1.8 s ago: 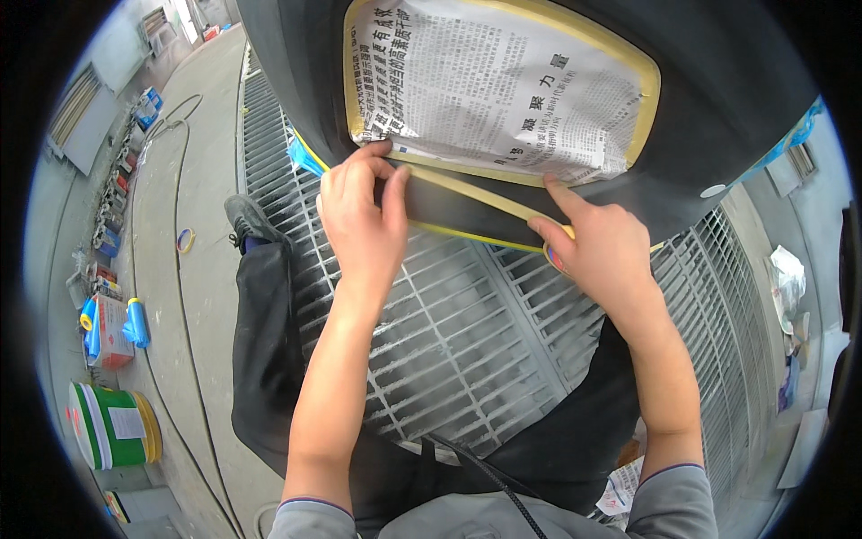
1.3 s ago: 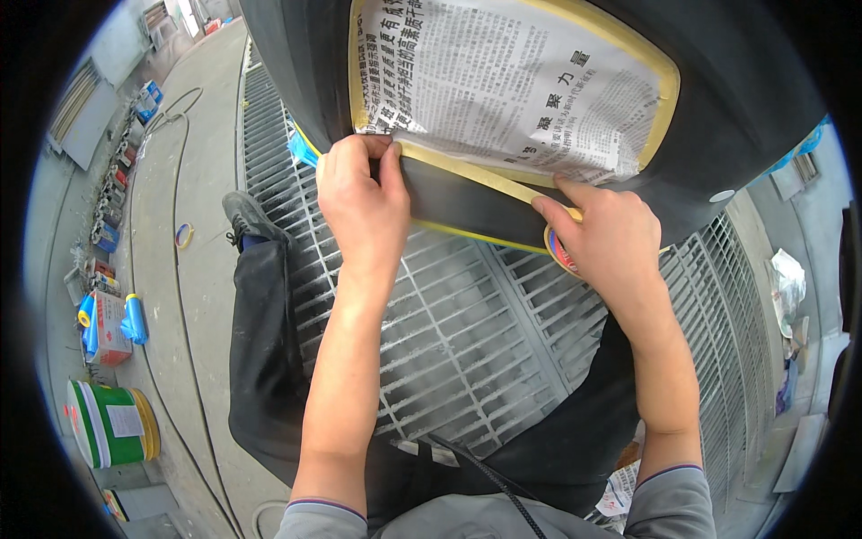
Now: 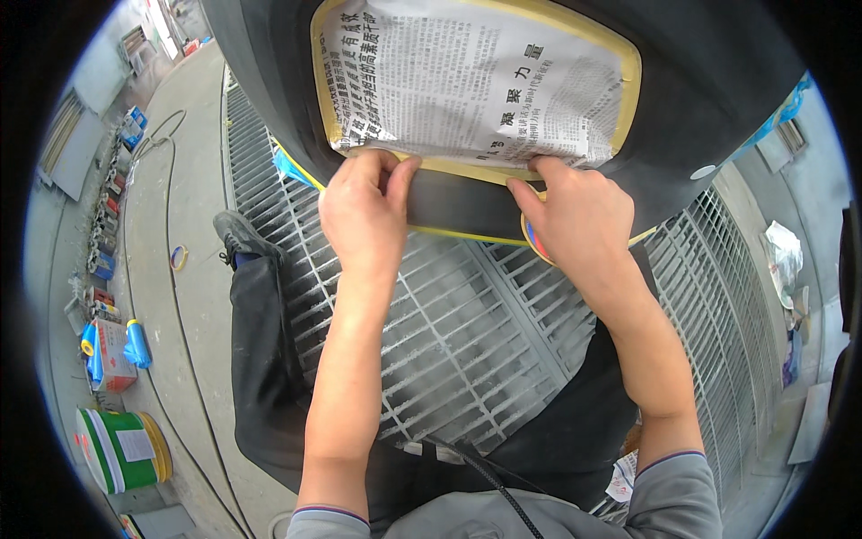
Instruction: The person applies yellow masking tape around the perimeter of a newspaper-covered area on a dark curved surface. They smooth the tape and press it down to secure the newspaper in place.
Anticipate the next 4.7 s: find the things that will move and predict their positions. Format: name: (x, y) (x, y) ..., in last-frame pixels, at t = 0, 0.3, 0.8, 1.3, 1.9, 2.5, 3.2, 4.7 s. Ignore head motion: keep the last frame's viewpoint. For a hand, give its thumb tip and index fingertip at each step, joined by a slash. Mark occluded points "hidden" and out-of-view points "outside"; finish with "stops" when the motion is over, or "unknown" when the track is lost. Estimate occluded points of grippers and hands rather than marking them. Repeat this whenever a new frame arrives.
roll of yellow masking tape: (541, 236) (540, 234) hidden hidden hidden (615, 227) (499, 363) (659, 171)
left hand: (409, 162)/(389, 169) (453, 167)/(427, 172) (467, 166)/(439, 172) (501, 170)/(472, 175) (517, 170)/(490, 181) (525, 170)/(493, 177) (525, 173)/(476, 180) (541, 161)/(519, 171)
right hand: (518, 185)/(545, 190) (516, 184)/(543, 189) (563, 233)/(546, 204) (592, 224)/(566, 184) (598, 236)/(569, 189) (590, 255)/(568, 222) (488, 410)/(481, 403) (587, 150)/(613, 162)

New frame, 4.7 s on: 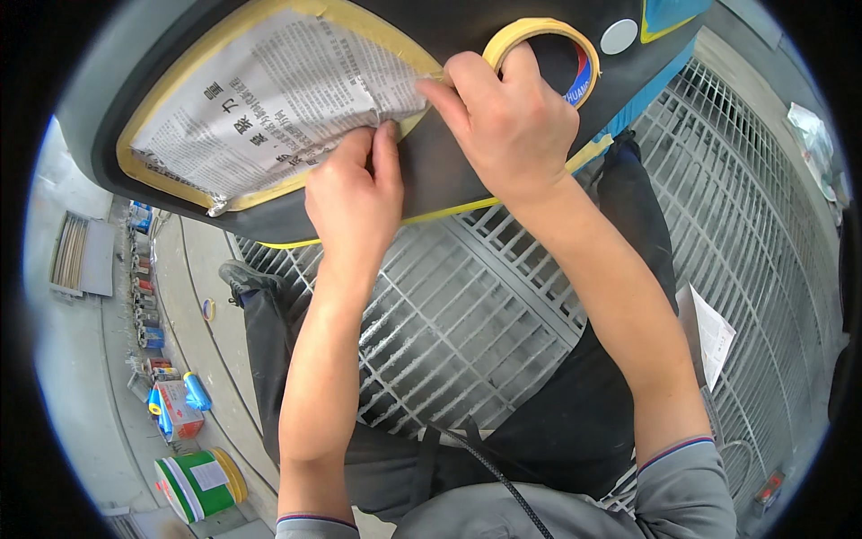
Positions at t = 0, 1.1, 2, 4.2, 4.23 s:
roll of yellow masking tape: (541, 65) (512, 62) (508, 58) (547, 136) (546, 137)
left hand: (388, 129)/(381, 147) (384, 181)/(383, 144) (441, 181)/(435, 142) (377, 150)/(368, 165) (378, 149)/(367, 165)
right hand: (426, 90)/(460, 87) (420, 113)/(439, 107) (413, 112)/(423, 90) (529, 189)/(473, 146) (526, 189)/(470, 146)

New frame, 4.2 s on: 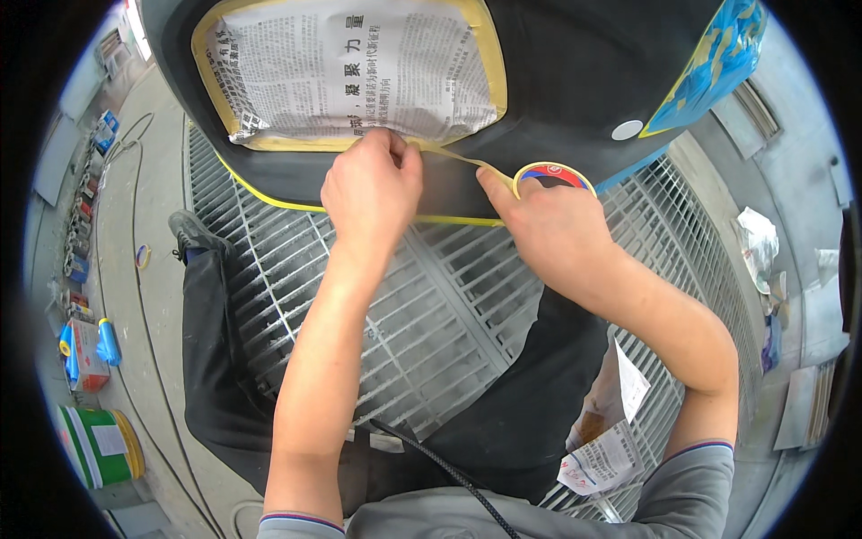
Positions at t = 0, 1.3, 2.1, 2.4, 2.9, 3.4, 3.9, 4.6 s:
roll of yellow masking tape: (554, 185) (553, 174) (570, 137) (568, 136) (567, 137) (566, 138) (563, 139) (587, 130)
left hand: (413, 146)/(395, 156) (431, 205)/(433, 149) (451, 206)/(435, 144) (451, 205)/(442, 147) (457, 201)/(447, 145) (451, 152)/(440, 148) (442, 137)/(412, 161) (474, 127)/(453, 155)
right hand: (525, 219)/(493, 173) (487, 191)/(511, 200) (487, 131)/(515, 138) (488, 139)/(516, 146) (486, 128)/(509, 137) (484, 127)/(509, 137) (483, 133)/(506, 140) (528, 127)/(534, 133)

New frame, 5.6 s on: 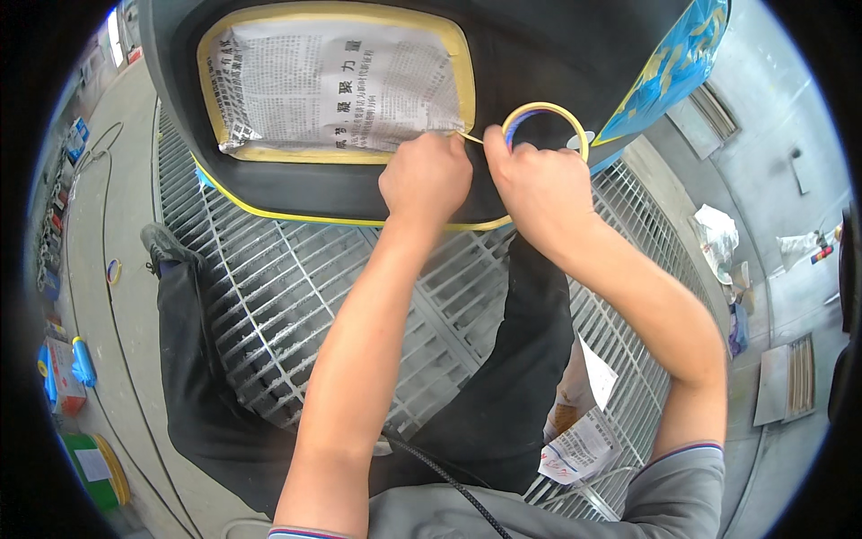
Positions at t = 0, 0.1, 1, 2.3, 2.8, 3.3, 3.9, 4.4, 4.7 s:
roll of yellow masking tape: (545, 135) (575, 130) (588, 81) (578, 73) hidden hidden hidden hidden hidden
left hand: (455, 137)/(441, 162) (452, 137)/(439, 161) (459, 134)/(451, 170) (473, 124)/(479, 172) (468, 119)/(478, 167) (460, 122)/(473, 166) (435, 142)/(413, 181) (431, 226)/(427, 241) (398, 269)/(396, 265)
right hand: (511, 165)/(509, 155) (538, 156)/(538, 150) (537, 116)/(532, 112) (519, 120)/(520, 122) (520, 150)/(547, 158) (489, 303)/(486, 318) (471, 321)/(471, 327) (451, 315)/(450, 323) (438, 289)/(421, 285)

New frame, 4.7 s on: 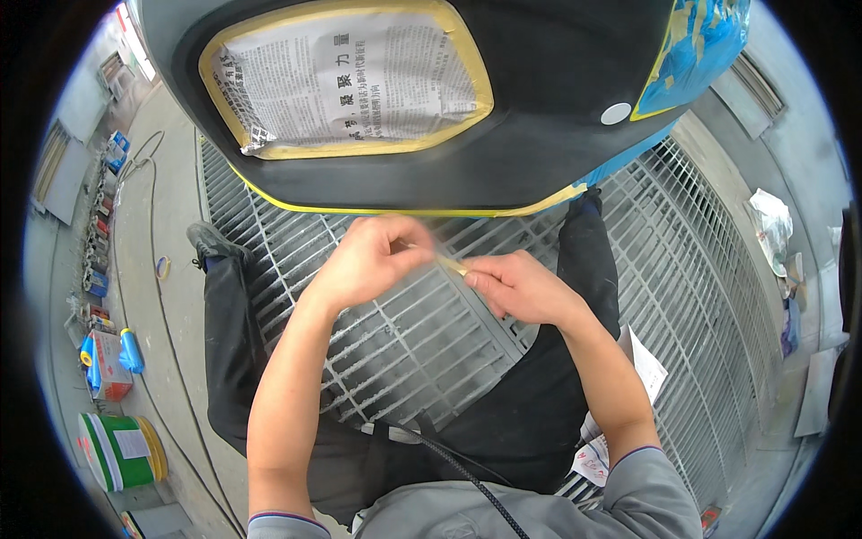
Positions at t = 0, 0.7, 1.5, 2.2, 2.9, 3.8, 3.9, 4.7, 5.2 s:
roll of yellow masking tape: hidden (500, 270) (472, 201) (471, 202) (469, 204) (495, 192) (500, 199) (497, 188) (490, 191)
short strip of yellow masking tape: hidden (465, 180) (433, 137) (416, 141) (422, 140) (440, 132) stops
left hand: (425, 259)/(423, 254) (429, 180)/(432, 183) (420, 136)/(388, 141) (376, 145)/(356, 157) (428, 192)/(435, 162) (429, 192)/(438, 158) (431, 194)/(438, 158) (431, 190)/(441, 157) (435, 185)/(441, 153)
right hand: (468, 278)/(453, 274) (473, 227)/(469, 174) (444, 138)/(461, 141) (448, 135)/(460, 138) (445, 134)/(464, 141) (458, 122)/(497, 134) (468, 123)/(503, 140) (466, 121)/(491, 136) (452, 125)/(483, 136)

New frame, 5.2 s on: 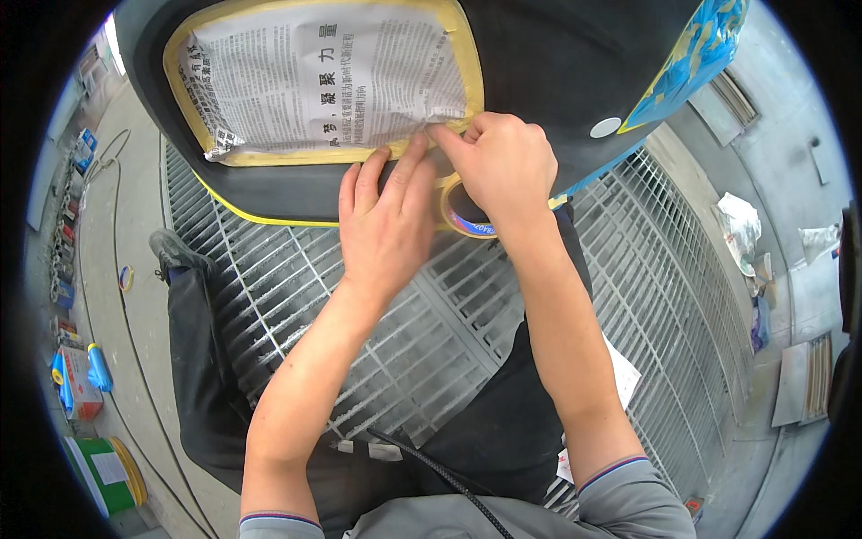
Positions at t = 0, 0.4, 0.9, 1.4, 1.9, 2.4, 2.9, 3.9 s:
roll of yellow masking tape: (474, 205) (470, 210) (469, 210) (479, 204) (492, 208) (486, 209) (482, 201) (325, 273)
left hand: (416, 198)/(424, 164) (413, 205)/(411, 157) (402, 209)/(395, 158) (400, 213)/(396, 161) (400, 213)/(400, 164) (399, 215)/(399, 165) (406, 211)/(398, 162) (275, 243)/(272, 220)
right hand: (436, 134)/(468, 146) (433, 133)/(464, 153) (437, 131)/(469, 157) (460, 125)/(485, 153) (475, 118)/(495, 148) (448, 126)/(483, 152) (462, 117)/(482, 146) (318, 241)/(317, 225)

